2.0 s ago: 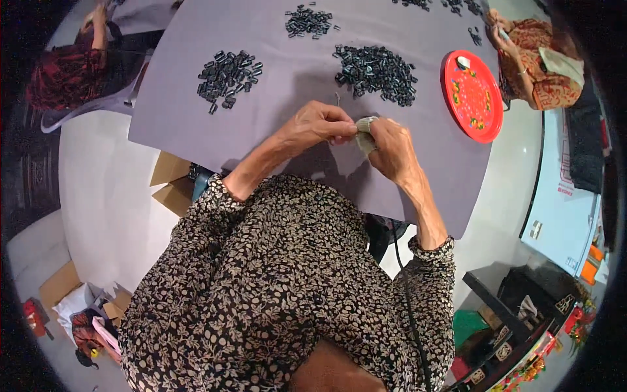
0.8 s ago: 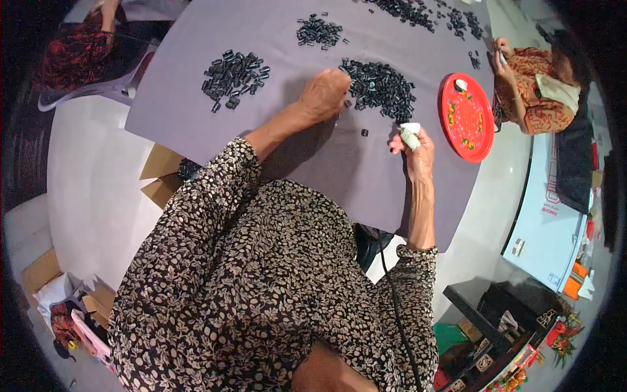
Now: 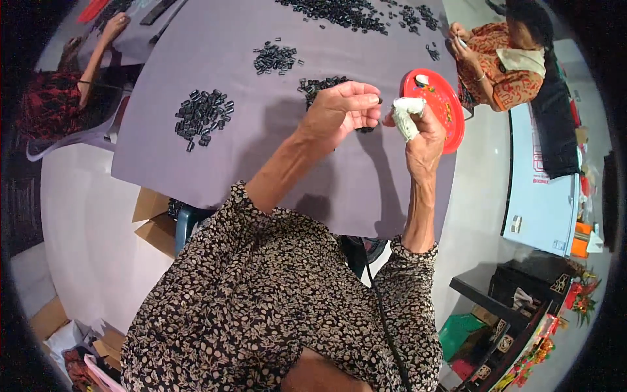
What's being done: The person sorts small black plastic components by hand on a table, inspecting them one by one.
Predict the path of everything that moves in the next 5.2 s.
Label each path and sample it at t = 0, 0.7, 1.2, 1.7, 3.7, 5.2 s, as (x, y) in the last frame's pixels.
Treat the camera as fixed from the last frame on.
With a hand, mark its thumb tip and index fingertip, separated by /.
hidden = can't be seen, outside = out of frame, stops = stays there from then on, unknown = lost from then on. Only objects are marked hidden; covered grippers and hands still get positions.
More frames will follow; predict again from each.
small black plastic component: (333, 147) (333, 147) (333, 147) hidden (381, 108) (383, 105)
small black plastic component: (379, 100) (380, 107) (368, 93) (341, 76) (374, 106) (379, 107)
left hand: (371, 97)/(375, 95) (376, 109)/(377, 102) (360, 95)/(363, 90) (337, 79)/(338, 75) (374, 110)/(374, 103) (373, 113)/(372, 106)
right hand: (399, 113)/(396, 104) (397, 115)/(395, 105) (377, 114)/(374, 105) (344, 152)/(342, 147) (385, 115)/(385, 102) (390, 109)/(386, 97)

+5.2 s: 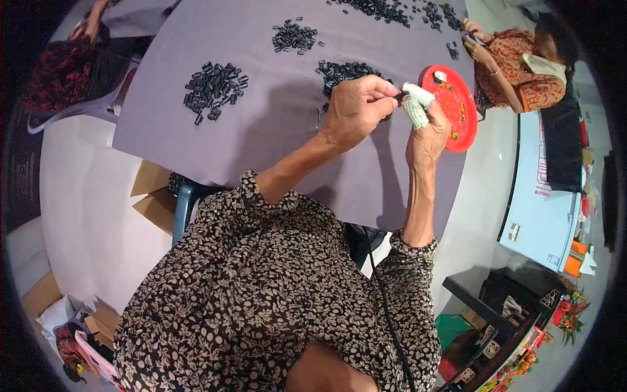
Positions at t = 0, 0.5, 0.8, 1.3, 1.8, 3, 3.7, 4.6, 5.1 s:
small black plastic component: (399, 97) (397, 98) (391, 96) hidden hidden hidden (296, 75) hidden hidden
left hand: (393, 102)/(392, 95) (392, 104)/(391, 95) (390, 101)/(389, 97) (386, 98)/(387, 102) (391, 109)/(390, 112) (383, 118)/(380, 115) (298, 80)/(294, 78) (264, 84)/(263, 81) (326, 105)/(325, 101)
right hand: (410, 101)/(407, 88) (409, 102)/(404, 88) (403, 104)/(401, 91) (390, 112)/(396, 91) (397, 124)/(398, 109) (380, 123)/(392, 120) (378, 121)/(387, 118) (374, 132)/(371, 126) (366, 127)/(369, 126)

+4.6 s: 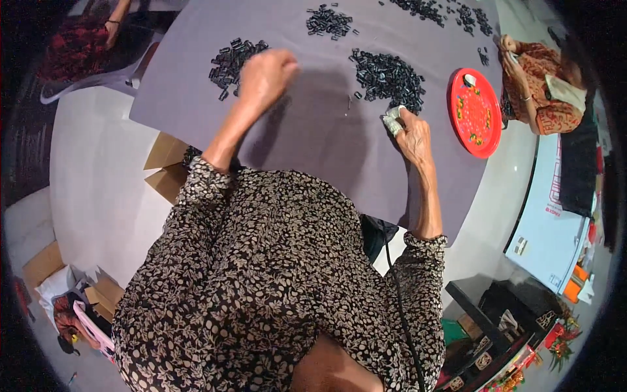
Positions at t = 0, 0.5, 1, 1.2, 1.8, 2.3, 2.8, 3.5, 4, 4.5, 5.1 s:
small black plastic component: hidden hidden (341, 74) (349, 82) hidden hidden hidden hidden (383, 70) (401, 78) (437, 84)
left hand: (295, 66)/(293, 63) (355, 95)/(354, 90) (339, 76)/(337, 72) (346, 82)/(343, 77) (342, 95)/(341, 88) (350, 105)/(350, 102) (364, 104)/(367, 100) (388, 82)/(389, 83) (376, 66)/(381, 64) (393, 75)/(400, 74) (430, 82)/(436, 81)
right hand: (400, 126)/(398, 120) (393, 121)/(396, 120) (382, 113)/(384, 108) (378, 107)/(377, 100) (385, 111)/(386, 107) (384, 115)/(388, 113) (394, 117)/(392, 112) (406, 109)/(405, 98) (384, 117)/(387, 116) (405, 112)/(405, 104) (448, 105)/(449, 87)

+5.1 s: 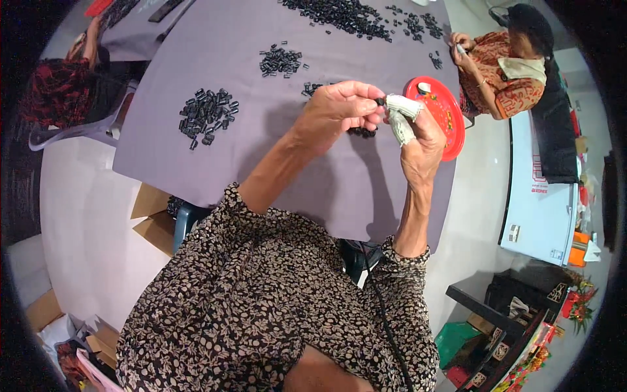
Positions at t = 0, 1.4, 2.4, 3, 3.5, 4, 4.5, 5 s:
small black plastic component: (380, 101) (376, 111) (379, 117) (376, 120) (374, 115) (377, 116) (375, 116) (334, 72)
thin metal wire spring: hidden (381, 109) hidden hidden hidden hidden hidden (339, 68)
left hand: (372, 102)/(380, 98) (373, 118)/(380, 104) (369, 120)/(380, 112) (368, 124)/(374, 116) (368, 118)/(372, 113) (373, 118)/(377, 115) (372, 119)/(374, 114) (332, 75)/(334, 71)
right hand: (396, 119)/(392, 101) (388, 119)/(391, 97) (392, 121)/(392, 103) (387, 122)/(388, 102) (387, 121)/(383, 106) (390, 122)/(389, 107) (388, 123)/(386, 109) (349, 129)/(345, 125)

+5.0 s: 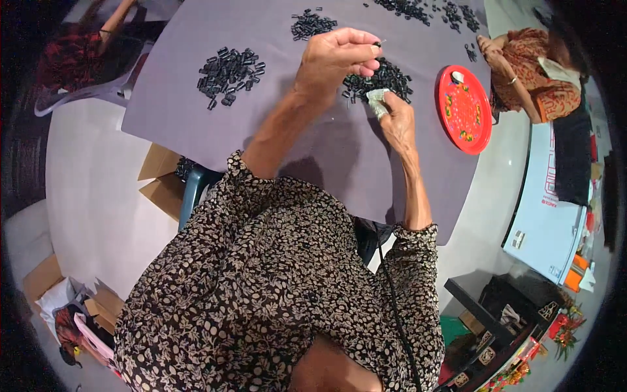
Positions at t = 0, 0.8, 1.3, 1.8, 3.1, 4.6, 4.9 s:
small black plastic component: (377, 44) (379, 52) (404, 72) (408, 75) (417, 85) hidden hidden
small black plastic component: hidden hidden (407, 82) (412, 81) (421, 86) hidden hidden
left hand: (375, 47)/(376, 44) (379, 56)/(380, 52) (403, 77)/(405, 70) (406, 79)/(410, 72) (409, 89)/(412, 80) (402, 82)/(404, 90) (406, 90)/(405, 95)
right hand: (380, 105)/(377, 101) (366, 96)/(366, 95) (412, 91)/(414, 78) (412, 94)/(419, 78) (428, 94)/(429, 78) (414, 105)/(417, 91) (413, 107)/(415, 91)

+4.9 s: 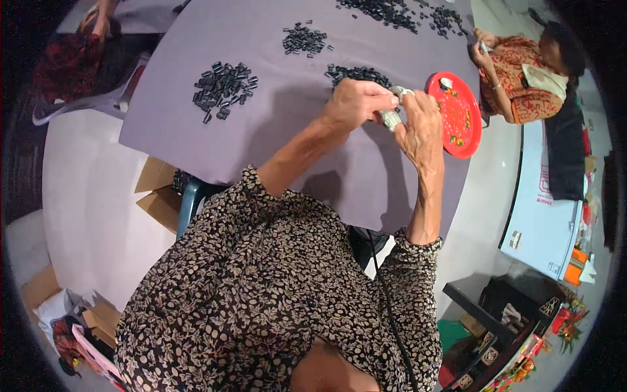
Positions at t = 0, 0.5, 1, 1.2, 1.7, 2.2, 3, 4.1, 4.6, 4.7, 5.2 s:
left hand: (394, 100)/(394, 104) (401, 109)/(399, 113) (404, 118)/(400, 118) (403, 120)/(400, 120) (400, 122)/(399, 122) (260, 73)/(257, 69) (319, 107)/(318, 96) (343, 128)/(345, 122) (330, 115)/(328, 110) (329, 114)/(328, 109) (334, 110)/(335, 106)
right hand: (401, 116)/(403, 100) (404, 123)/(409, 114) (403, 123)/(411, 118) (398, 124)/(411, 122) (389, 126)/(406, 126) (408, 133)/(410, 129) (384, 107)/(386, 101) (373, 131)/(377, 126) (363, 133)/(365, 127) (363, 131)/(365, 125) (370, 128)/(370, 123)

